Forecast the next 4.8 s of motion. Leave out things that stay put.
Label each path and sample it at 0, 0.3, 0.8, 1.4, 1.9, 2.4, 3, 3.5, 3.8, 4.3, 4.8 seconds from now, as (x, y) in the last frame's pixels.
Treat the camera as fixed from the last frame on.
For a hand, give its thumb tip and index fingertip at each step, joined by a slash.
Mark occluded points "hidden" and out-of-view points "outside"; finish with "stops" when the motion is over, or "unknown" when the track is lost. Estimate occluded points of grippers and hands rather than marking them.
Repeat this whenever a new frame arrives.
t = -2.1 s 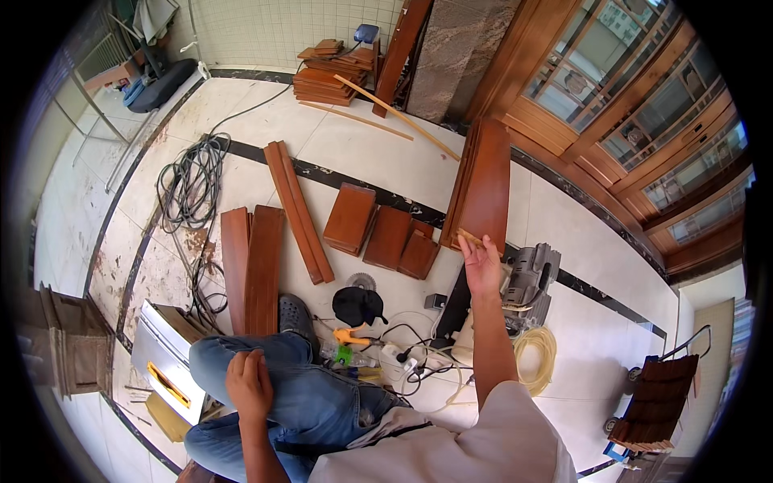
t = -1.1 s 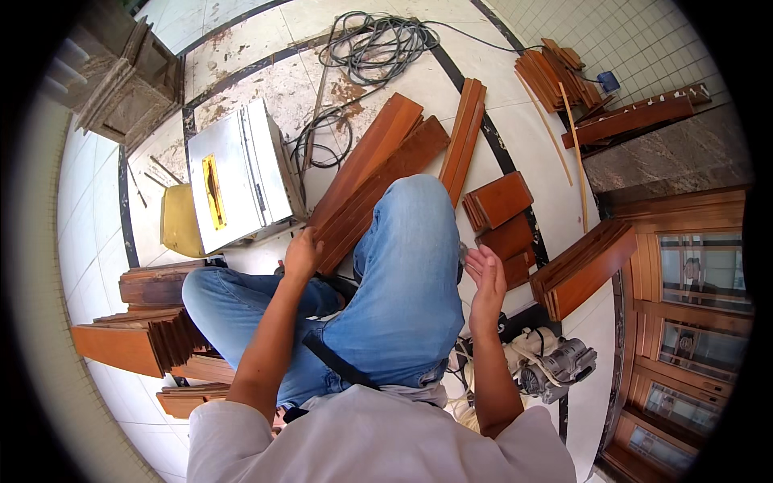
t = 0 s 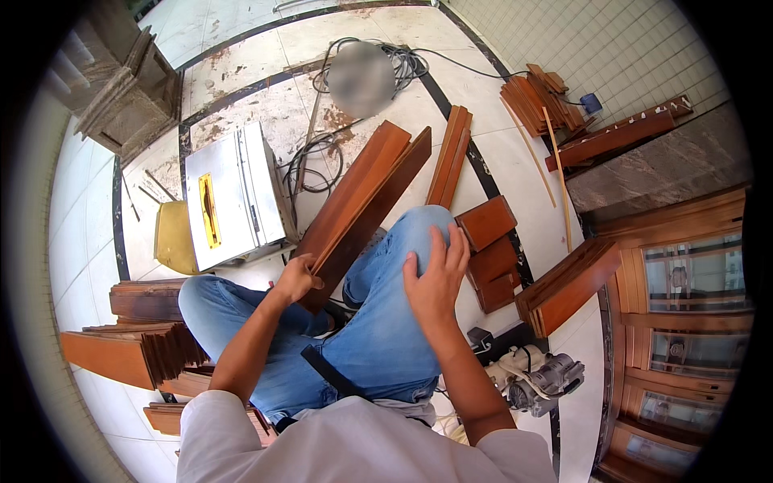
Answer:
reddish-brown floor plank with grooved back: (372, 203) (368, 179) (314, 206) (346, 194) (392, 211) (386, 240) (320, 243) (285, 257) (268, 260) (242, 257) (261, 266)
orange-handled screwdriver: hidden hidden hidden hidden hidden hidden hidden hidden hidden (398, 313) (427, 304)
left hand: (321, 285)/(320, 272) (312, 307)/(309, 276) (271, 313)/(244, 291) (344, 369)/(324, 327) (384, 362)/(397, 334) (339, 339)/(349, 323) (292, 321)/(308, 318) (284, 329)/(298, 334) (267, 326)/(275, 336) (251, 324)/(257, 329) (256, 322)/(263, 331)
right hand: (416, 254)/(438, 228) (351, 224)/(360, 215) (328, 249)/(313, 230) (355, 215)/(331, 223) (389, 226)/(360, 244) (367, 234)/(344, 249) (325, 231)/(328, 244) (287, 256)/(311, 262) (378, 231)/(371, 223) (404, 323)/(408, 316) (408, 320)/(413, 315)

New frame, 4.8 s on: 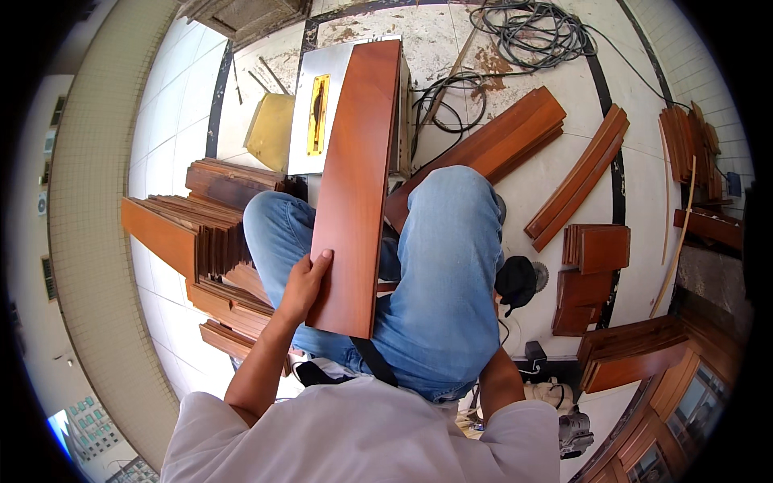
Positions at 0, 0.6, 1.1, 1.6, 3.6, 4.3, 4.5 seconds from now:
reddish-brown floor plank with grooved back: (358, 187) (339, 190) (343, 201) (345, 194) (522, 167) (465, 228) (417, 227)
orange-handled screwdriver: (507, 294) (566, 320) (406, 368) (410, 336) hidden hidden hidden
left hand: (328, 250)/(332, 258) (309, 237)/(315, 240) (314, 232)/(315, 237) (316, 236)/(316, 243) (376, 269)/(385, 329) (376, 292)/(428, 345) (295, 230)/(372, 242)
right hand: (480, 299)/(488, 296) (549, 323)/(550, 316) (401, 382)/(429, 377) (403, 353)/(435, 359) (532, 278)/(529, 267) (536, 242)/(532, 202) (526, 210)/(513, 174)

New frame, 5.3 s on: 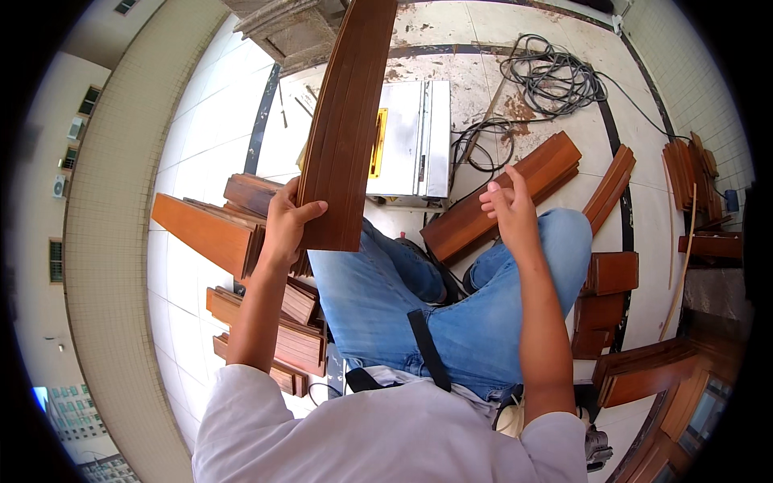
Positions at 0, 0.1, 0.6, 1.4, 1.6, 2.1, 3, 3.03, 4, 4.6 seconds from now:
reddish-brown floor plank with grooved back: (345, 121) (332, 114) (351, 106) (374, 63) (377, 65) (374, 80) (371, 123) (370, 126) (318, 231) (445, 150)
left hand: (326, 203)/(322, 179) (318, 180)/(316, 160) (337, 158)/(334, 145) (361, 109)/(354, 97) (363, 112)/(355, 99) (359, 133)/(353, 118) (346, 218)/(340, 197) (344, 223)/(339, 201) (299, 333)/(298, 309) (341, 305)/(350, 263)
right hand: (492, 183)/(504, 168) (487, 183)/(499, 168) (480, 184)/(491, 172) (476, 199)/(486, 185) (477, 198)/(488, 185) (471, 199)/(482, 184) (467, 201)/(475, 186) (466, 201)/(474, 186) (463, 213)/(470, 198) (434, 280)/(430, 267)

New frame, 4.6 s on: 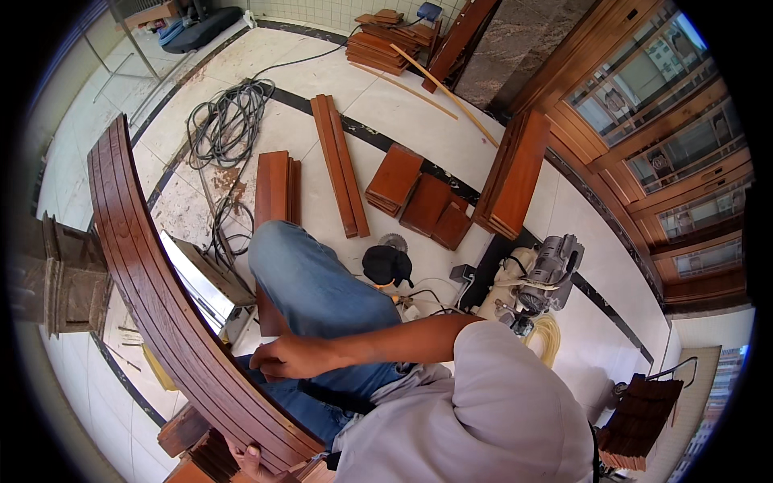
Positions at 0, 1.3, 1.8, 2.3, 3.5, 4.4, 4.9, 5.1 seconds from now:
reddish-brown floor plank with grooved back: (159, 316) (540, 167) (524, 169) (518, 174) stops
streaked brown floor plank with grooved back: (271, 205) (271, 205) (271, 205) (271, 205) (277, 240) (230, 313) (228, 328) (228, 330)
left hand: (249, 444)/(231, 415) (321, 314)/(322, 293) (318, 318)/(320, 298) (296, 322)/(284, 301) (302, 314)/(267, 298) (219, 398)/(255, 356) (240, 432)/(267, 378) (255, 433)/(280, 391)
right hand: (265, 371)/(257, 365) (543, 207)/(542, 203) (509, 220)/(497, 224) (357, 263)/(353, 268) (279, 311)/(265, 304) (238, 288)/(240, 288) (229, 333)/(221, 318) (232, 343)/(223, 327)

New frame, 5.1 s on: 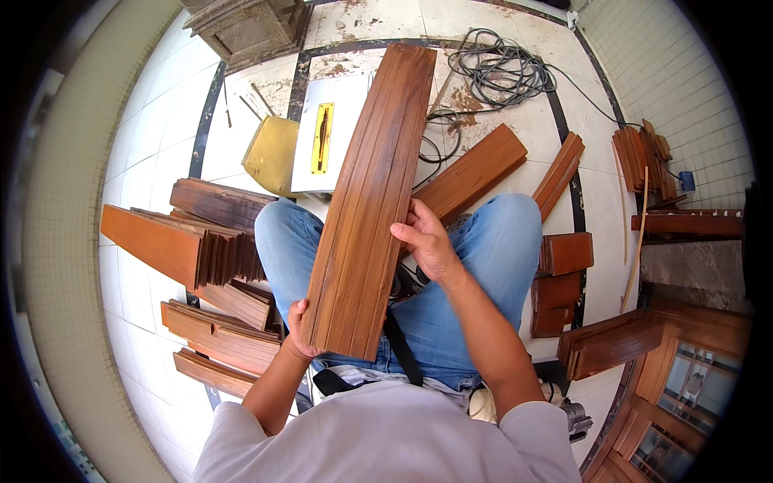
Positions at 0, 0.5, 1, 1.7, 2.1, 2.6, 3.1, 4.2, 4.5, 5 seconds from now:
streaked brown floor plank with grooved back: (372, 199) (352, 182) (279, 148) (299, 105) (316, 72) (321, 71) (315, 84) (294, 211) (271, 239) (352, 134)
left hand: (303, 295)/(358, 287) (331, 314)/(335, 283) (260, 232)/(263, 205) (286, 144)/(286, 136) (304, 115)/(302, 105) (311, 114)/(308, 105) (306, 132)/(303, 120) (285, 333)/(280, 311) (259, 345)/(258, 322) (286, 306)/(280, 269)
right hand: (395, 224)/(391, 199) (376, 236)/(371, 204) (378, 207)/(373, 209) (373, 219)/(375, 210) (393, 218)/(395, 210) (381, 219)/(385, 211) (370, 224)/(373, 217) (381, 227)/(384, 217) (380, 227)/(384, 218) (373, 238)/(383, 211)

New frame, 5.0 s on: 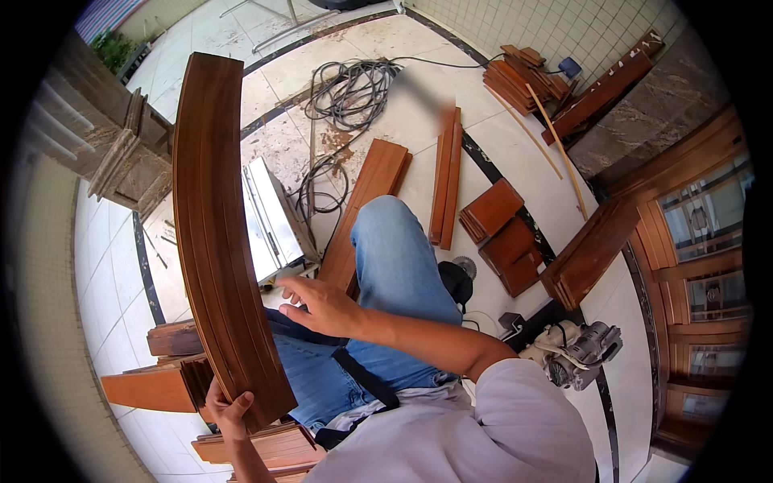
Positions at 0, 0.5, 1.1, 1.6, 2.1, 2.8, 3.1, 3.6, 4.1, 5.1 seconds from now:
streaked brown floor plank with grooved back: (215, 248) (500, 201) (561, 275) (582, 277) (583, 270) (528, 264) (454, 227) (361, 236) (364, 237) (358, 256)
orange-handled screwdriver: hidden hidden (432, 303) (432, 303) (432, 303) hidden hidden hidden (423, 312) (476, 419)
left hand: (251, 391)/(237, 365) (405, 356)/(417, 313) (382, 312)/(387, 284) (334, 325)/(333, 307) (333, 326)/(335, 317) (366, 257)/(367, 248) (404, 280)/(393, 282) (344, 288)/(345, 293) (353, 295)/(353, 292) (349, 292)/(356, 289)
right hand: (287, 308)/(284, 284) (442, 306)/(429, 251) (547, 308)/(542, 289) (577, 303)/(568, 287) (582, 287)/(572, 274) (514, 305)/(505, 283) (445, 299)/(431, 277) (432, 263)/(406, 281) (430, 315)/(434, 310) (464, 417)/(475, 410)

